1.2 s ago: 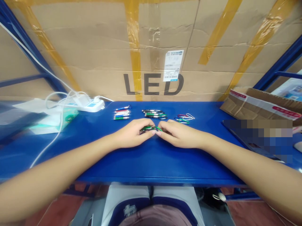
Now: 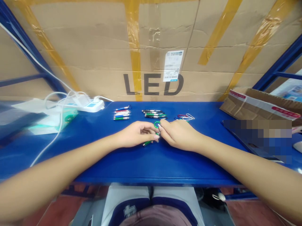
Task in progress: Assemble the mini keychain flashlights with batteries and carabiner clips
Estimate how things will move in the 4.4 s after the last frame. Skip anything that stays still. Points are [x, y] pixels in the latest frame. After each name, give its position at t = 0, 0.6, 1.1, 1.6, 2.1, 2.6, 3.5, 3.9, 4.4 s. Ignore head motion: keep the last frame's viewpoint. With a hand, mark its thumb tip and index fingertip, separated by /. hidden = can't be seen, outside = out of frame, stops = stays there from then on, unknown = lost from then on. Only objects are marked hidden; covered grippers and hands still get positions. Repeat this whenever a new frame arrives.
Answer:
green pen-shaped mini flashlight: [149, 142] [132, 123] [129, 121] [123, 120] stops
green carabiner clip: [157, 125] [180, 126] hidden hidden hidden [182, 121] [182, 121] [182, 121] hidden
black pen-shaped mini flashlight: [152, 117] [152, 117] [152, 117] [154, 126] [152, 132] [150, 133] [146, 130] [148, 130] [153, 131]
black carabiner clip: [163, 117] [163, 117] [164, 119] [160, 127] [158, 130] [156, 135] [158, 132] [157, 132] [158, 129]
left hand: [160, 138]/[160, 136] [134, 124]/[136, 123] [125, 121]/[130, 120] [148, 130]/[155, 121] [152, 133]/[152, 131] [155, 138]/[150, 132] [155, 129]/[152, 133] [156, 131]/[152, 135] [154, 124]/[150, 135]
right hand: [160, 129]/[164, 130] [179, 124]/[186, 129] [166, 122]/[163, 118] [162, 124]/[162, 128] [160, 127]/[159, 128] [158, 137]/[154, 134] [156, 134]/[161, 137] [156, 136]/[162, 138] [157, 130]/[163, 133]

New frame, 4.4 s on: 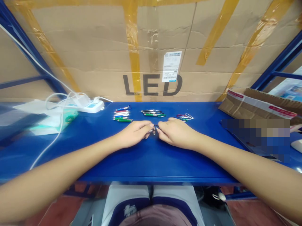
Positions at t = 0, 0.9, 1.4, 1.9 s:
black pen-shaped mini flashlight: [152, 131] [148, 141] [134, 127] [128, 123]
black carabiner clip: [157, 129] [156, 125] [171, 127] [175, 117]
left hand: [154, 124]/[149, 135] [159, 135]/[157, 141] [137, 130]/[139, 129] [126, 125]/[129, 123]
right hand: [157, 130]/[163, 133] [156, 128]/[162, 133] [172, 130]/[180, 135] [177, 120]/[177, 118]

